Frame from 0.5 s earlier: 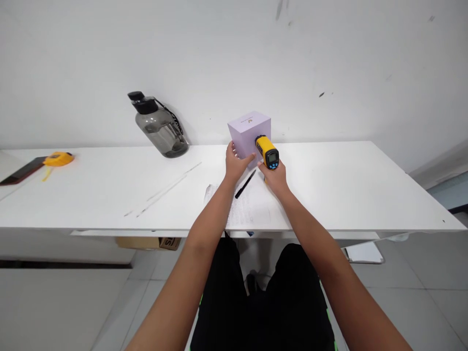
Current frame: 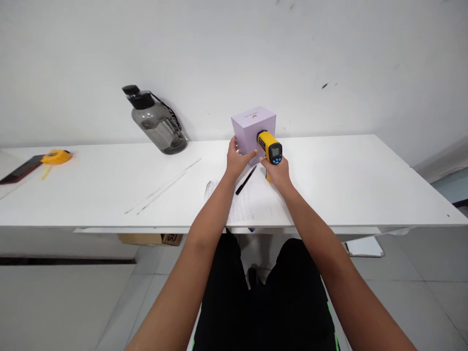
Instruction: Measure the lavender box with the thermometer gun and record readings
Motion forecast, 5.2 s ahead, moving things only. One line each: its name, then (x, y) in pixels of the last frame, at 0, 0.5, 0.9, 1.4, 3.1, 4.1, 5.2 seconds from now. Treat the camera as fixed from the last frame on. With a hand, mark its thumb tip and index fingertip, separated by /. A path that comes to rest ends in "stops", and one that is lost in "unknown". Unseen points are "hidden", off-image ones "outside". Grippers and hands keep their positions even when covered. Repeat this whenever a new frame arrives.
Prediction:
yellow thermometer gun: (271, 150) (268, 151) (267, 150) (268, 150) (281, 148) (275, 156) (274, 156)
left hand: (256, 150)/(238, 133) (256, 147)/(238, 133) (256, 148)/(238, 133) (256, 148)/(238, 135) (256, 156)/(231, 138) (248, 189)/(241, 177) (244, 185)/(242, 180)
right hand: (260, 157)/(265, 157) (258, 158)/(263, 154) (258, 157)/(263, 154) (258, 157)/(262, 157) (269, 154)/(273, 149) (271, 164)/(282, 152) (272, 163)/(279, 161)

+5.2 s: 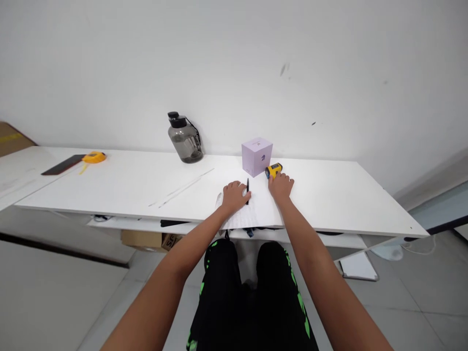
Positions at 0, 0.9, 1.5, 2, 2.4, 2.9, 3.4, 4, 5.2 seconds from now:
black pen: (247, 190) (243, 181) (246, 179) (278, 191) (282, 189) (279, 183) stops
left hand: (249, 193)/(247, 189) (235, 183)/(237, 181) (245, 182)/(247, 179) (248, 181)/(248, 185) (244, 180)/(246, 182) stops
right hand: (272, 177)/(278, 177) (273, 174)/(279, 173) (261, 179)/(256, 173) (270, 173)/(269, 179) (264, 179)/(264, 184) (261, 182)/(265, 190) stops

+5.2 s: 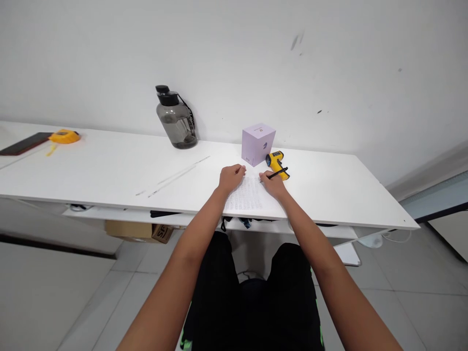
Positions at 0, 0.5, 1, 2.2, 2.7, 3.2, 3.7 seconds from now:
yellow thermometer gun: (276, 163) (276, 163) (276, 163) (278, 161) (283, 153) (289, 154) (278, 156)
black pen: (276, 174) (276, 173) (286, 173) (260, 178) stops
left hand: (243, 167)/(246, 173) (243, 167)/(246, 173) (243, 166)/(245, 173) (246, 173)/(244, 176) (248, 173)/(241, 163) stops
right hand: (260, 173)/(263, 181) (262, 173)/(264, 181) (267, 169)/(268, 177) (272, 169)/(278, 160) (279, 158)/(282, 161) (283, 152)/(282, 154) (272, 157)/(270, 158)

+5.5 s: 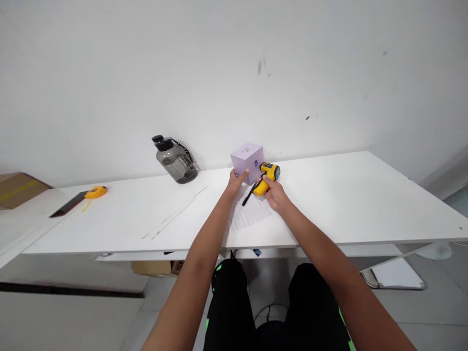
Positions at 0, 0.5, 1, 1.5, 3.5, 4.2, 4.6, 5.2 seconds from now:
left hand: (247, 170)/(239, 167) (253, 179)/(226, 167) (249, 174)/(241, 168) (251, 176)/(240, 167) (253, 177)/(236, 166) (249, 178)/(231, 168) (249, 179)/(231, 169) (251, 180)/(231, 172)
right hand: (261, 176)/(263, 176) (266, 170)/(264, 173) (258, 180)/(262, 173) (257, 181)/(262, 179) (260, 180)/(271, 161) (269, 183)/(274, 169) (271, 183)/(275, 171) (269, 187)/(269, 174)

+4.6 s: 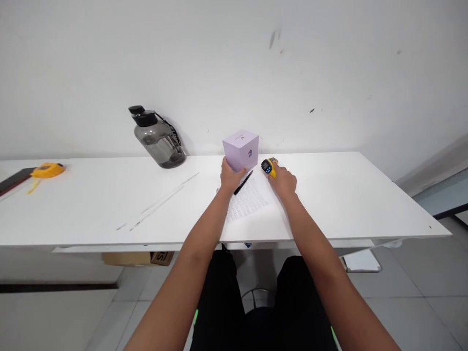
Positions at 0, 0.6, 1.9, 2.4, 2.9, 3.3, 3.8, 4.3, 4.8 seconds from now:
yellow thermometer gun: (269, 167) (265, 169) (288, 182) stops
black pen: (244, 182) (244, 182) (250, 210) (252, 212) (285, 223) (296, 205) (283, 197) stops
white paper sheet with writing: (248, 200) (248, 200) (251, 228) (248, 232) (254, 226) stops
left hand: (246, 168)/(226, 155) (248, 169)/(226, 158) (258, 199)/(252, 178) (265, 197)/(254, 180) (266, 198)/(254, 181) (266, 195)/(260, 180) stops
right hand: (269, 174)/(274, 162) (267, 178)/(267, 164) (259, 204)/(255, 198) (266, 210)/(264, 206) (282, 213)/(278, 211) (275, 188)/(273, 185) (263, 199)/(268, 207) stops

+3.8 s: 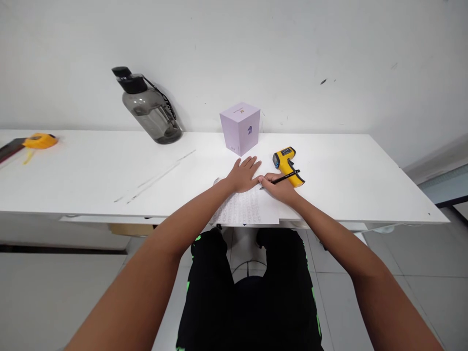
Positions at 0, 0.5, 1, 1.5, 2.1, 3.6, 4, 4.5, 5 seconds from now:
yellow thermometer gun: (287, 164) (287, 164) (287, 164) (287, 164) (287, 164) (287, 164) (287, 164) (283, 160) (282, 153)
black pen: (281, 178) (281, 179) (282, 177) (283, 177) (282, 176) (251, 185) (247, 185) (245, 181) (245, 176)
white paper sheet with writing: (249, 204) (249, 204) (249, 204) (249, 204) (249, 204) (251, 202) (248, 202) (244, 199) (245, 194)
left hand: (262, 177)/(260, 162) (263, 177)/(261, 163) (263, 177)/(261, 162) (263, 176)/(261, 162) (264, 176)/(261, 162) (254, 174)/(247, 167) (250, 177)/(246, 170) (249, 173)/(243, 163) (251, 163)/(221, 144)
right hand: (259, 179)/(264, 188) (259, 179)/(266, 188) (260, 179)/(266, 188) (261, 177)/(270, 187) (262, 177)/(273, 185) (263, 173)/(255, 160) (266, 173)/(257, 162) (277, 169)/(281, 157) (277, 163)/(286, 154)

